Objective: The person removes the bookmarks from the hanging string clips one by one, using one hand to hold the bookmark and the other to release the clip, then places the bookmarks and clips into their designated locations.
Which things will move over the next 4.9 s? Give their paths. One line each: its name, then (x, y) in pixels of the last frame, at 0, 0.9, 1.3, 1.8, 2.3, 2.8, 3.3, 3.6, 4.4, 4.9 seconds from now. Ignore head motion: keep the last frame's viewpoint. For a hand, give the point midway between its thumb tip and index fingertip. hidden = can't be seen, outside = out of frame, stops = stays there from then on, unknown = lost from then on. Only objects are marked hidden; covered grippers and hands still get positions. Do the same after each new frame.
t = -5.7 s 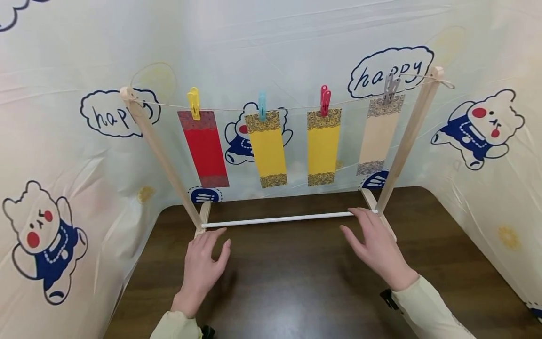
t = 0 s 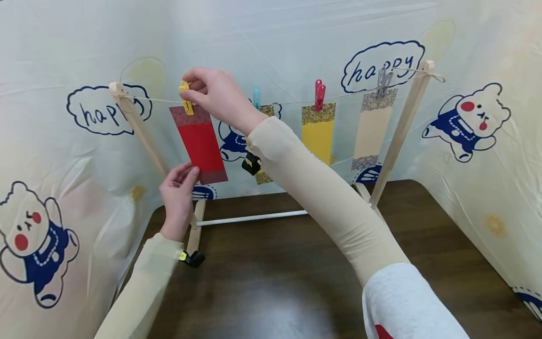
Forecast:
red bookmark: (200, 145) (196, 143) (195, 143) (194, 146) (194, 153) (197, 161) (201, 171) (200, 176) (209, 191) (213, 199)
yellow clothespin: (186, 98) (184, 94) (184, 92) (184, 90) (188, 90) (193, 97) (204, 113) (211, 117) (234, 136) (251, 146)
left hand: (186, 163) (184, 161) (182, 163) (182, 166) (181, 173) (185, 182) (187, 192) (187, 196) (191, 210) (195, 218)
right hand: (173, 89) (172, 85) (173, 82) (173, 79) (178, 80) (183, 89) (194, 105) (201, 113) (224, 131) (243, 142)

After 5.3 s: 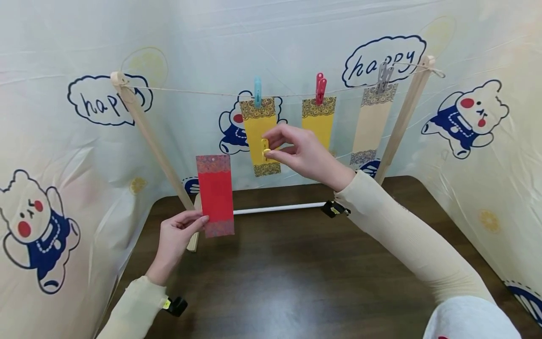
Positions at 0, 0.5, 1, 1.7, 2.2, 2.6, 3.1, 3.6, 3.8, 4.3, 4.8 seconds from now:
red bookmark: (216, 196) (219, 206) (224, 213) (226, 222) (227, 231) (224, 237) (218, 243) (216, 249) (214, 251) (213, 255) (212, 255)
yellow clothespin: (265, 151) (280, 164) (291, 174) (311, 189) (322, 198) (330, 205) (337, 211) (338, 215) (338, 217) (338, 220) (339, 224)
left hand: (197, 216) (199, 225) (204, 231) (206, 239) (206, 246) (204, 251) (198, 258) (195, 263) (194, 265) stops
right hand: (257, 148) (269, 161) (287, 173) (307, 187) (320, 197) (328, 205) (334, 210) (337, 217) (337, 219) (337, 222) (338, 227)

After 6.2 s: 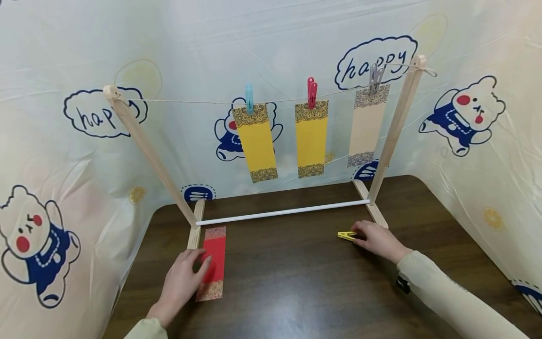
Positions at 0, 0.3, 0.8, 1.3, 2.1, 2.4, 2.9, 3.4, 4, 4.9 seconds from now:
left hand: (200, 257) (204, 254) (203, 252) (207, 250) (214, 239) (219, 235) (222, 233) (228, 227) (236, 217) (240, 204)
right hand: (346, 238) (345, 238) (345, 239) (339, 229) (327, 223) (324, 218) (320, 206) (313, 198) (304, 186) (288, 166)

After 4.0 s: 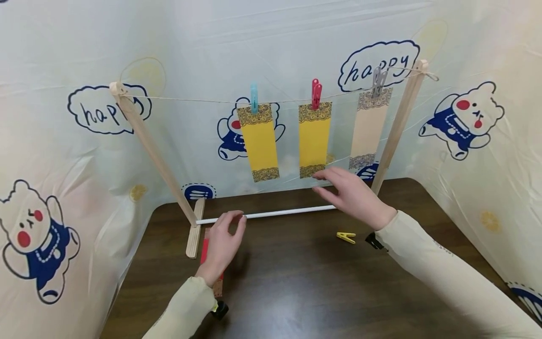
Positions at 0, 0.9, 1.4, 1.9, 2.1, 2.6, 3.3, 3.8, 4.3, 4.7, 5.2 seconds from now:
left hand: (237, 216) (242, 203) (242, 196) (243, 186) (242, 182) (243, 174) (246, 168) stops
right hand: (306, 186) (291, 166) (284, 155) (274, 137) (271, 128) (260, 103) (246, 88) (242, 87) (243, 88) (243, 85) (246, 79)

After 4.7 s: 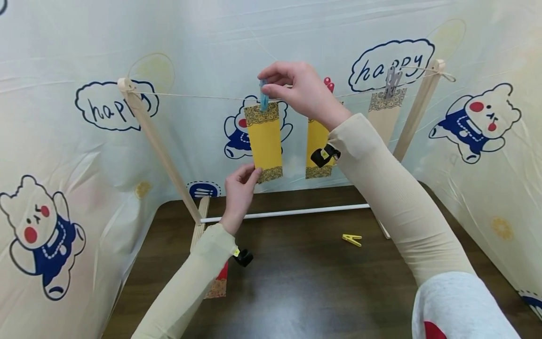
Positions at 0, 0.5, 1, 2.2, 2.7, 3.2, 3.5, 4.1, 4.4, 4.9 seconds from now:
yellow bookmark: (264, 143) (264, 143) (265, 145) (269, 151) (268, 157) (268, 164) (268, 170) (270, 178) (270, 183) (269, 190)
light blue clothespin: (263, 95) (266, 90) (267, 86) (267, 86) (277, 89) (287, 94) (290, 104) (296, 117) (296, 126) (301, 138)
left hand: (253, 166) (252, 167) (253, 169) (255, 175) (253, 180) (252, 186) (254, 191) (254, 199) (254, 204) (253, 210)
right hand: (253, 83) (256, 77) (258, 72) (259, 71) (270, 75) (283, 82) (286, 93) (291, 108) (291, 119) (293, 131)

